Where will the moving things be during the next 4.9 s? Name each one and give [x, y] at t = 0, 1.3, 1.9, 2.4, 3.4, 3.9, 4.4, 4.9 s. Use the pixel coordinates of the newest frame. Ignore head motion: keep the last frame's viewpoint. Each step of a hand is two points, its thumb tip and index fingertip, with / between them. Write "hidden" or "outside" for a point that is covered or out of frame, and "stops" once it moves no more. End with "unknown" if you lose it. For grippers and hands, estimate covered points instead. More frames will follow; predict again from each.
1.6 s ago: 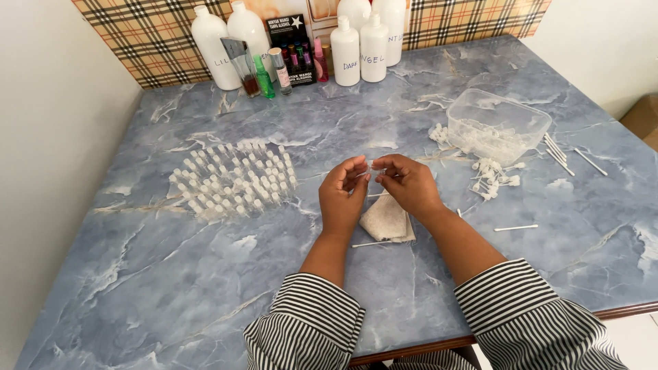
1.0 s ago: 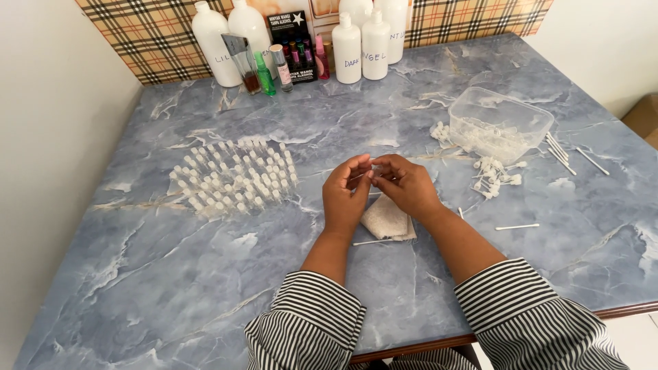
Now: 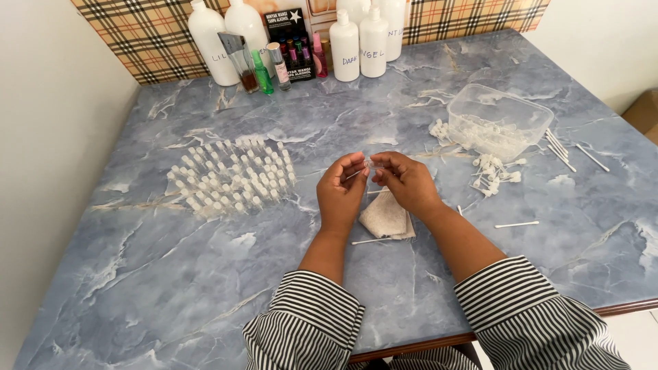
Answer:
off-white cloth: [386, 217] [386, 217] [386, 217] [386, 217] [386, 217] [386, 217] [384, 218] [378, 194]
white cotton swab: [378, 191] [378, 191] [377, 192] [383, 173] [387, 174] [387, 172] [384, 174] hidden
right hand: [378, 170]/[373, 158] [387, 176]/[383, 172] [384, 186]/[381, 181] [381, 177]/[381, 176] [383, 177]/[378, 161] [381, 172]/[377, 159] [385, 197]/[381, 194] [384, 171]/[381, 166]

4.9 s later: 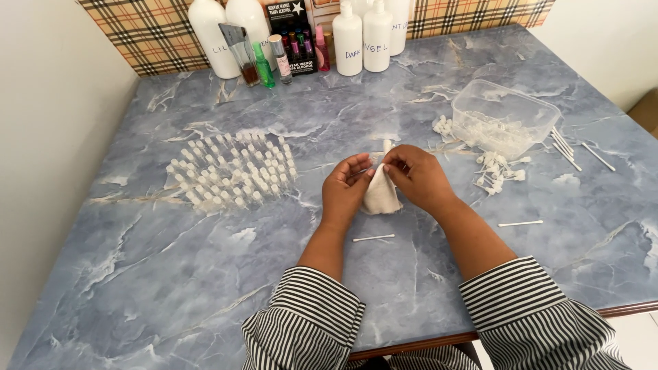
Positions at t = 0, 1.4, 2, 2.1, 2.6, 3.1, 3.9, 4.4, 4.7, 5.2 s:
left hand: [372, 172]/[365, 155] [369, 170]/[364, 155] [371, 170]/[368, 156] [370, 169]/[365, 154] [369, 166]/[365, 152] [361, 161]/[360, 151] [367, 168]/[366, 156] stops
right hand: [387, 168]/[385, 163] [382, 167]/[382, 163] [381, 169]/[380, 158] [379, 170]/[380, 161] [375, 163]/[374, 153] [378, 167]/[375, 154] stops

